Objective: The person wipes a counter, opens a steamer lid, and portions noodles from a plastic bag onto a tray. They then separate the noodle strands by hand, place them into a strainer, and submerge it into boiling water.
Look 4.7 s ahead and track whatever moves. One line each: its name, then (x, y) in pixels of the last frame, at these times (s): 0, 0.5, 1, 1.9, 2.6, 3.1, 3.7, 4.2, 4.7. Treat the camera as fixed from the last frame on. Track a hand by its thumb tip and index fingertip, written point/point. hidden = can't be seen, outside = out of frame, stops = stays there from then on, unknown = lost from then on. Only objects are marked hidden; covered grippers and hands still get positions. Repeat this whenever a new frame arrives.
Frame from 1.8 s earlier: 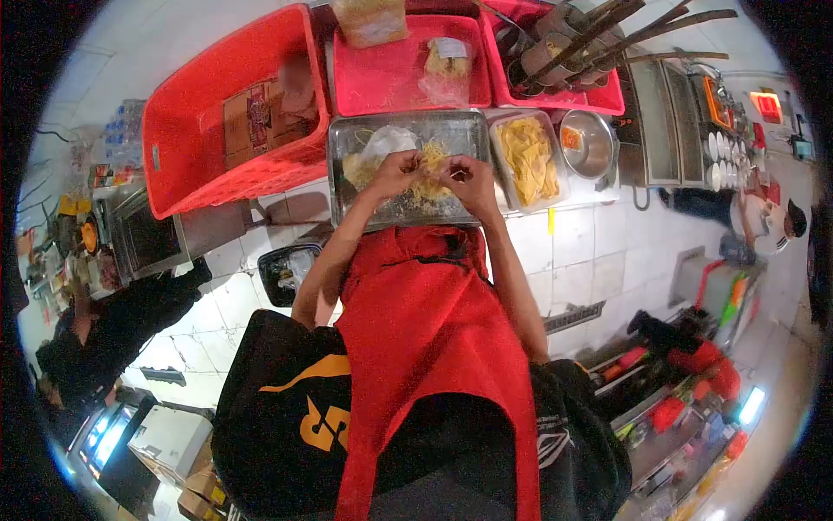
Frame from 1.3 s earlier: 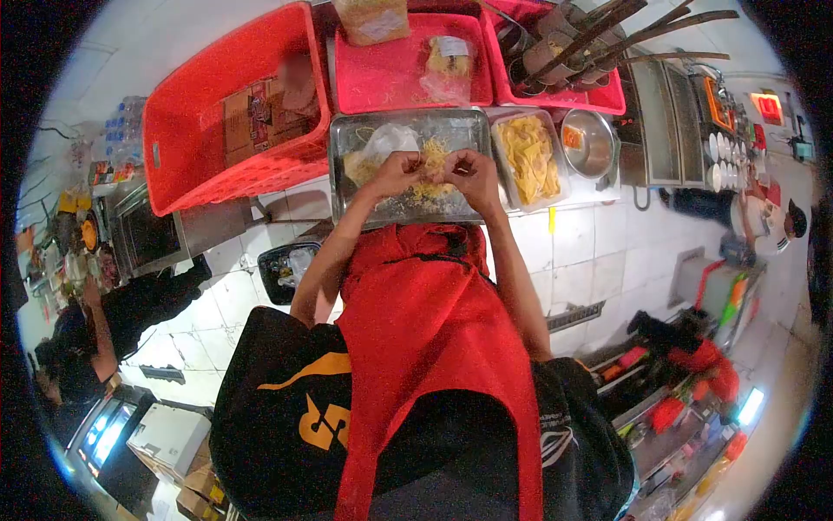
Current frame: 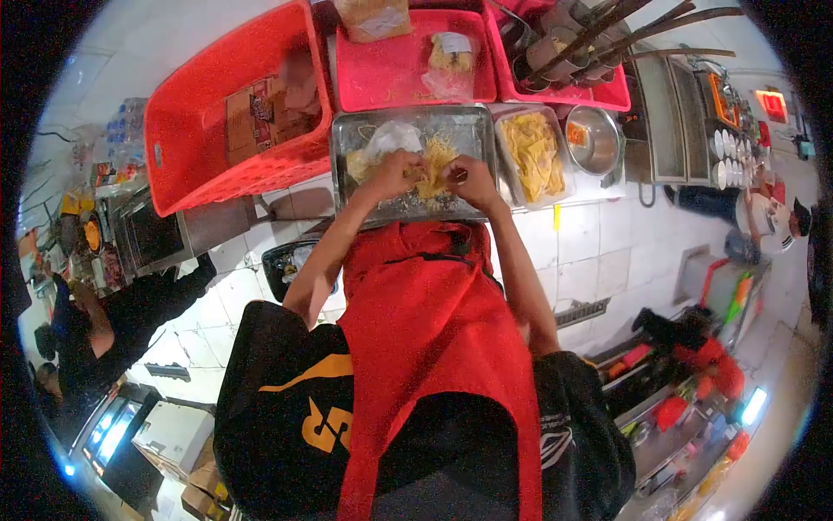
left hand: (418, 176)/(423, 160) (417, 178)/(426, 158) (420, 177)/(425, 157) (421, 185)/(427, 165) (423, 177)/(423, 163) (389, 154)/(390, 137) (417, 162)/(421, 145) (428, 167)/(428, 161) (428, 172)/(428, 157)
right hand: (451, 183)/(449, 175) (449, 179)/(453, 169) (459, 174)/(463, 162) (448, 186)/(449, 173) (444, 185)/(449, 169) (457, 187)/(464, 165) (440, 183)/(449, 165) (453, 184)/(460, 170) (440, 183)/(446, 173)

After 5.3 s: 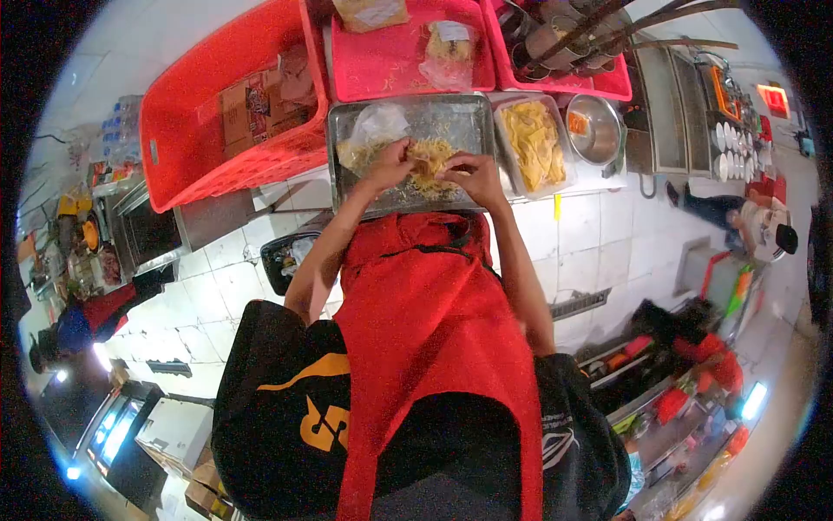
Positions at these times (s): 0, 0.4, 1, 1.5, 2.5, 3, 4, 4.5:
left hand: (417, 159)/(420, 148) (428, 170)/(429, 163) (431, 166)/(435, 161) (432, 172)/(437, 164) (431, 176)/(436, 166) (428, 171)/(430, 163) (434, 182)/(434, 169) (419, 172)/(409, 150)
right hand: (443, 177)/(449, 173) (451, 168)/(457, 169) (448, 162)/(452, 161) (446, 172)/(450, 165) (450, 175)/(449, 167) (450, 183)/(454, 178) (460, 169)/(464, 171) (463, 176)/(459, 173)

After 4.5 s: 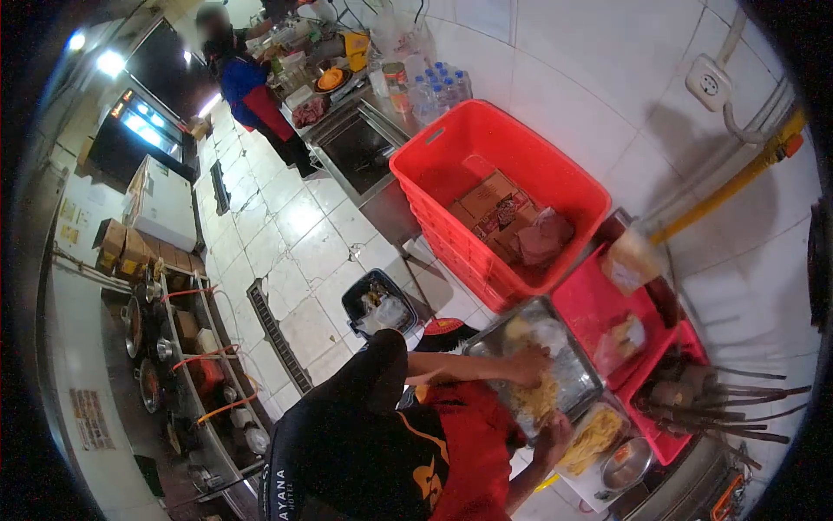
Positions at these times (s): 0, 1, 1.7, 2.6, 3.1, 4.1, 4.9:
left hand: (532, 386)/(543, 369) (537, 396)/(544, 377) (541, 388)/(548, 381) (545, 402)/(549, 395) (546, 395)/(558, 380) (560, 391)/(553, 404) (533, 402)/(549, 388)
right hand: (556, 420)/(554, 416) (583, 421)/(579, 401) (549, 411)/(557, 408) (548, 410)/(550, 407) (569, 419)/(569, 419) (558, 422)/(565, 413) (545, 411)/(555, 406)

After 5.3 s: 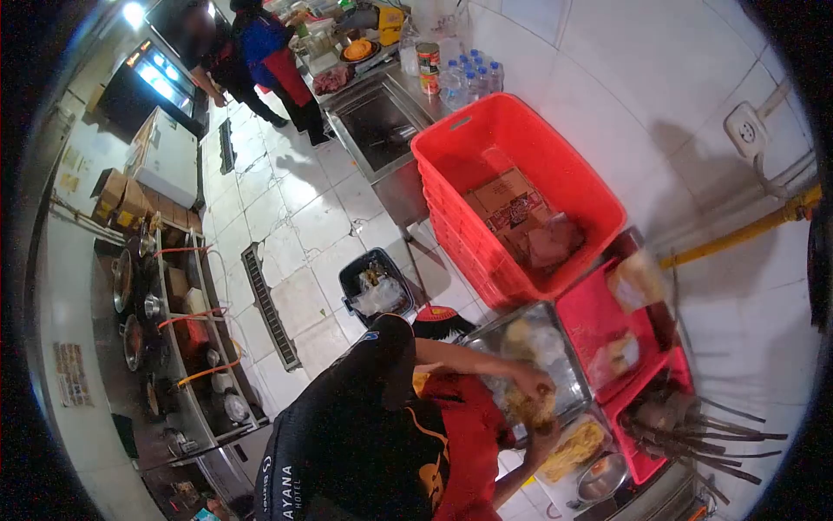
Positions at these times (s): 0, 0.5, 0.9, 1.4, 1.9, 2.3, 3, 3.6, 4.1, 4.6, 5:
left hand: (535, 407)/(545, 398) (529, 407)/(545, 402) (539, 409)/(542, 406) (536, 402)/(543, 395) (525, 394)/(549, 387) (518, 392)/(542, 386) (520, 393)/(551, 381) (520, 394)/(546, 384) (528, 385)/(550, 376) (518, 391)/(556, 383) (520, 392)/(545, 383)
right hand: (530, 422)/(546, 415) (543, 423)/(556, 413) (534, 428)/(540, 425) (549, 425)/(544, 429) (528, 417)/(553, 416) (545, 427)/(550, 422) (523, 423)/(543, 412) (536, 427)/(552, 412) (522, 413)/(541, 405) (528, 416)/(554, 406) (519, 411)/(547, 398)

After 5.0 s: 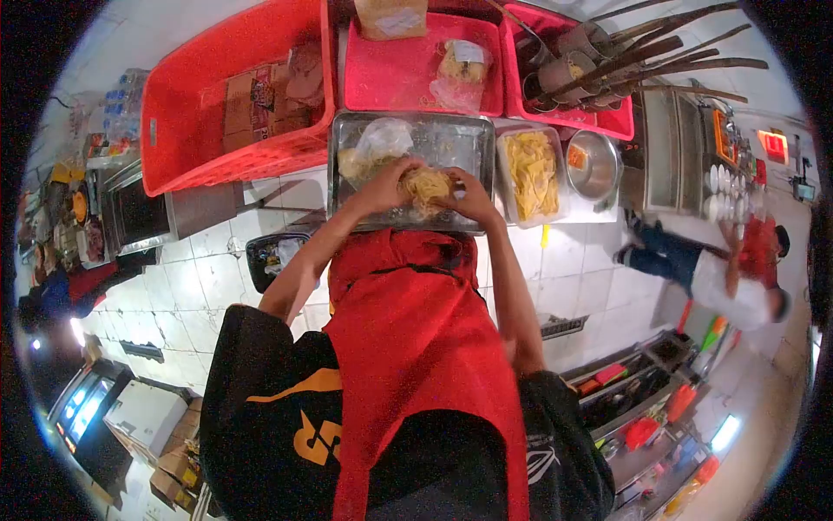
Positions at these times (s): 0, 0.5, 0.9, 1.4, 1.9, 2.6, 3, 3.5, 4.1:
clump of yellow noodles: (427, 186) (424, 193) (424, 189) (440, 191) (513, 195) (673, 107) (627, 46) (651, 60) (693, 90)
bunch of long-handled metal noodle strainers: (570, 65) (570, 65) (570, 65) (570, 65) (570, 65) (570, 65) (570, 65) (570, 65) (640, 89)
left hand: (414, 197)/(423, 164) (397, 192)/(407, 169) (413, 203)/(419, 172) (424, 191)/(429, 173) (410, 185)/(415, 175) (431, 205)/(427, 190) (424, 251)/(416, 233) (468, 253)/(463, 238) (533, 223)/(531, 205)
right hand: (435, 209)/(445, 169) (434, 216)/(443, 169) (426, 209)/(437, 170) (435, 203)/(445, 173) (514, 204)/(526, 184) (667, 102)/(667, 94) (629, 37)/(626, 35) (635, 16)/(634, 22) (744, 92)/(723, 43)

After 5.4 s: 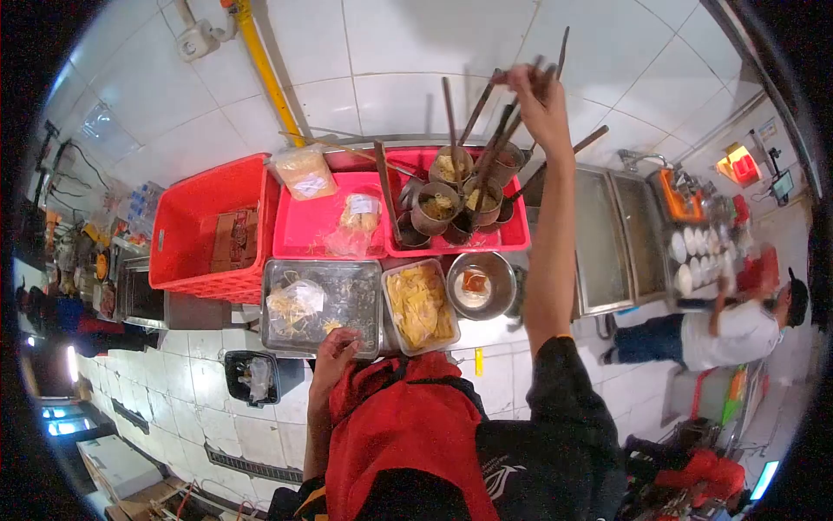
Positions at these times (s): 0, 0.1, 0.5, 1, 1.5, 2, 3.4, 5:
clump of yellow noodles: (449, 167) (449, 167) (447, 153) (442, 121) (556, 377) (580, 474) hidden hidden
bunch of long-handled metal noodle strainers: (454, 190) (457, 191) (436, 194) (439, 148) (493, 149) (559, 454) (634, 391) (628, 392)
left hand: (356, 345)/(355, 334) (359, 345)/(358, 334) (359, 341)/(358, 330) (359, 355)/(356, 344) (371, 399)/(369, 387) (458, 455)/(458, 445) (675, 390)/(667, 393) (662, 389)/(653, 392)
right hand: (511, 70)/(509, 79) (468, 74)/(480, 74) (402, 124)/(419, 145) (542, 43)/(541, 81) (782, 363)/(755, 366) (652, 480)/(635, 488) (673, 432)/(668, 435) (655, 388)/(652, 384)

